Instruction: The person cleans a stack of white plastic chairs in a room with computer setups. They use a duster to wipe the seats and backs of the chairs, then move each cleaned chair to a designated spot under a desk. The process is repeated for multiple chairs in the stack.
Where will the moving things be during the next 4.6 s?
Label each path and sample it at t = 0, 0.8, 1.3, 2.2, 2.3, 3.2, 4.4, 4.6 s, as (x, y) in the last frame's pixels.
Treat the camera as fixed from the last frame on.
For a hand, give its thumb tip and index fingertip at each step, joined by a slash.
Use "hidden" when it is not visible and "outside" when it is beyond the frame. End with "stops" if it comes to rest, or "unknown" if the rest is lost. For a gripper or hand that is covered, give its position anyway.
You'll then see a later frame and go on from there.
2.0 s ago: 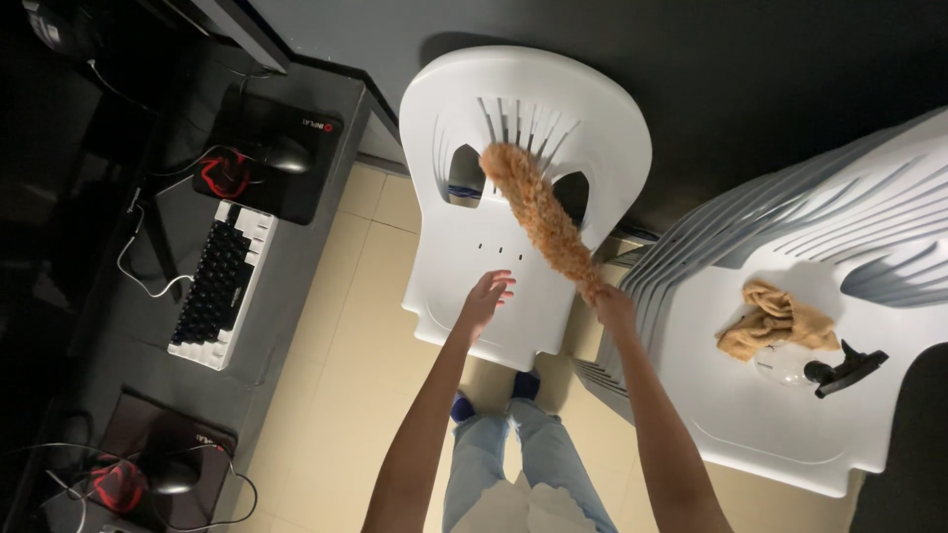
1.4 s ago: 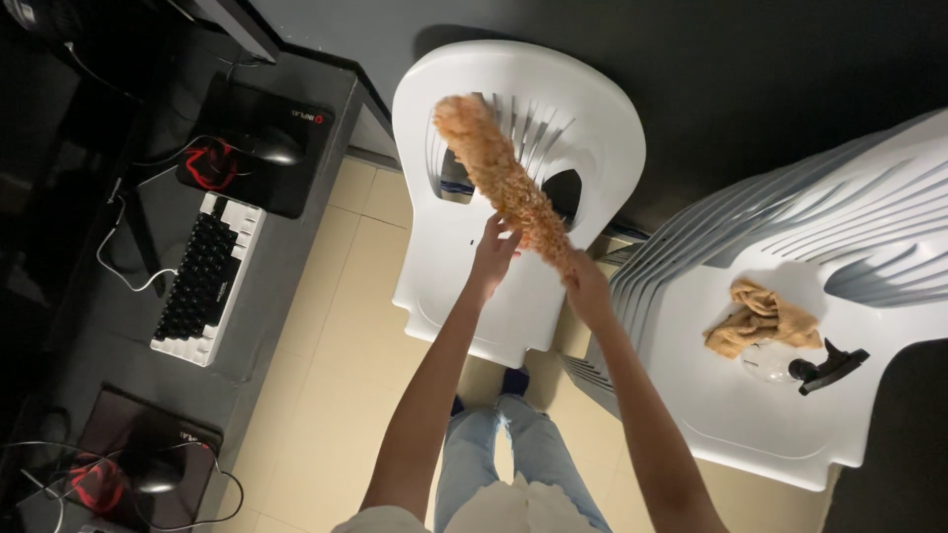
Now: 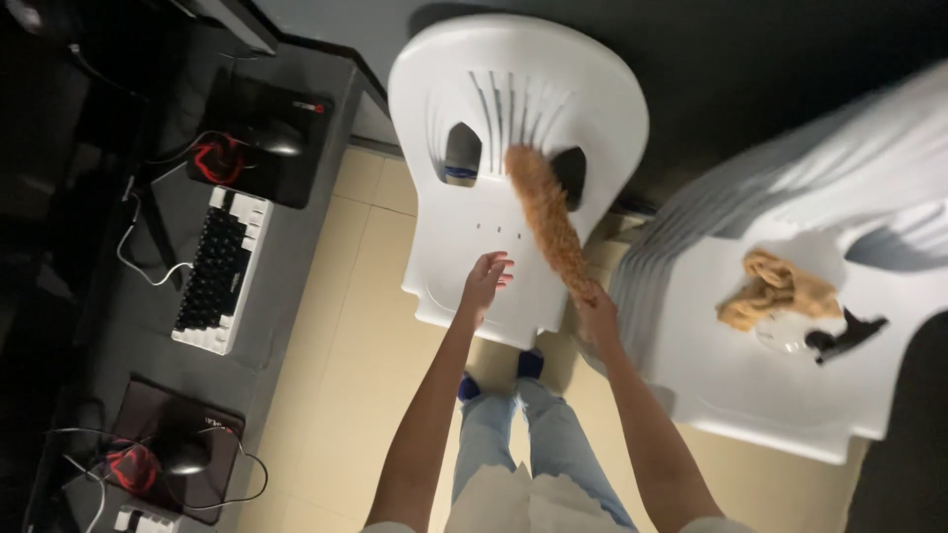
orange fluffy duster: (551, 222) (733, 313) (708, 302) stops
white plastic chair: (504, 192) (504, 192) (504, 192) (490, 183) (490, 179) (485, 186) (454, 157) (431, 146)
left hand: (501, 264)/(506, 255) (700, 390)/(704, 360) (605, 337)/(613, 317) (424, 237)/(400, 227) (421, 233)/(400, 225) (416, 228)/(392, 235) (382, 38)/(409, 54) (379, 40)/(403, 55)
right hand: (577, 298)/(582, 279) (727, 418)/(739, 408) (629, 354)/(635, 333) (536, 254)/(558, 265) (534, 247)/(555, 262) (543, 255)/(565, 277) (538, 243)/(552, 264) (517, 138)/(521, 126)

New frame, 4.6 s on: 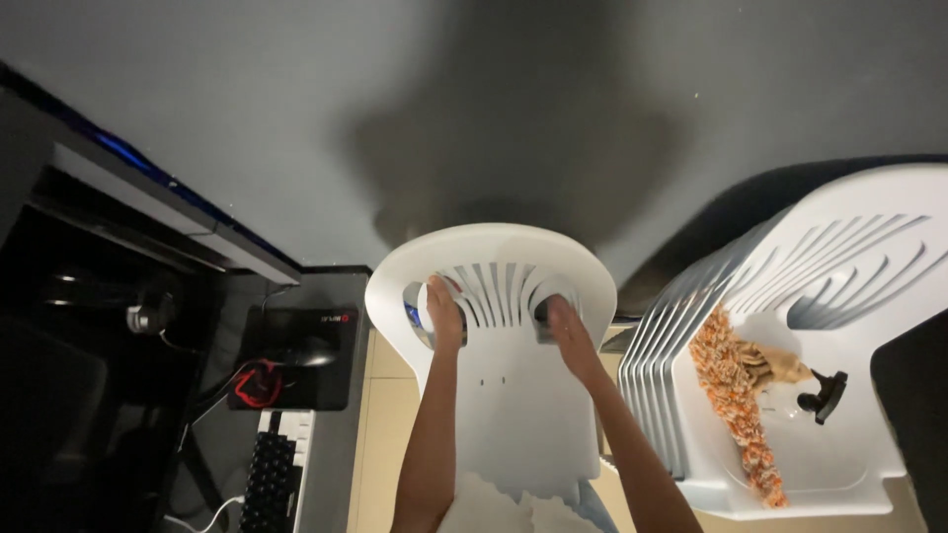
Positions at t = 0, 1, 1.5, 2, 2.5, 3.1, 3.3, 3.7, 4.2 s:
white plastic chair: (499, 348) outside outside outside outside outside hidden outside outside
left hand: (435, 279)/(450, 281) outside outside outside outside outside outside outside outside
right hand: (557, 321)/(553, 309) outside outside outside unknown

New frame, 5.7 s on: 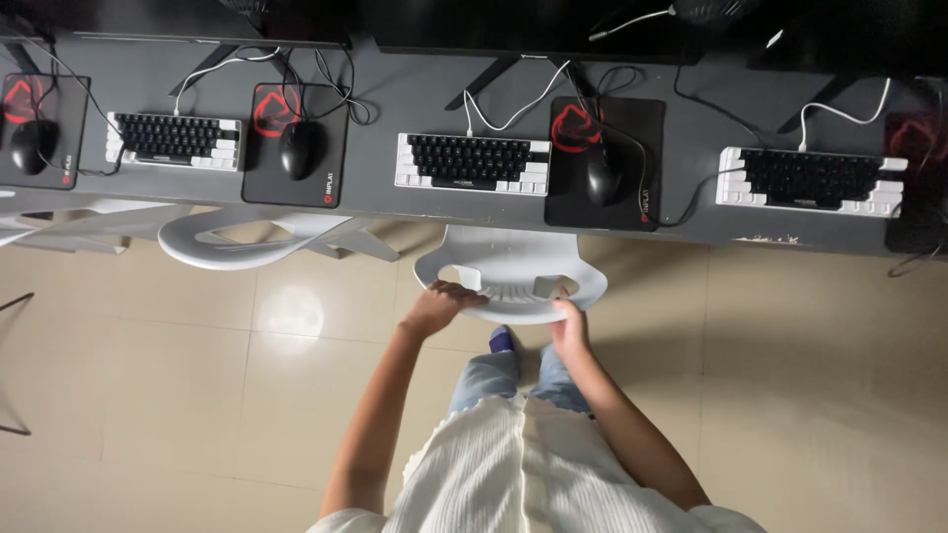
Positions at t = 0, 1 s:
left hand: (463, 303)/(485, 299) (461, 301)/(466, 295)
right hand: (556, 303)/(558, 285) (570, 313)/(565, 309)

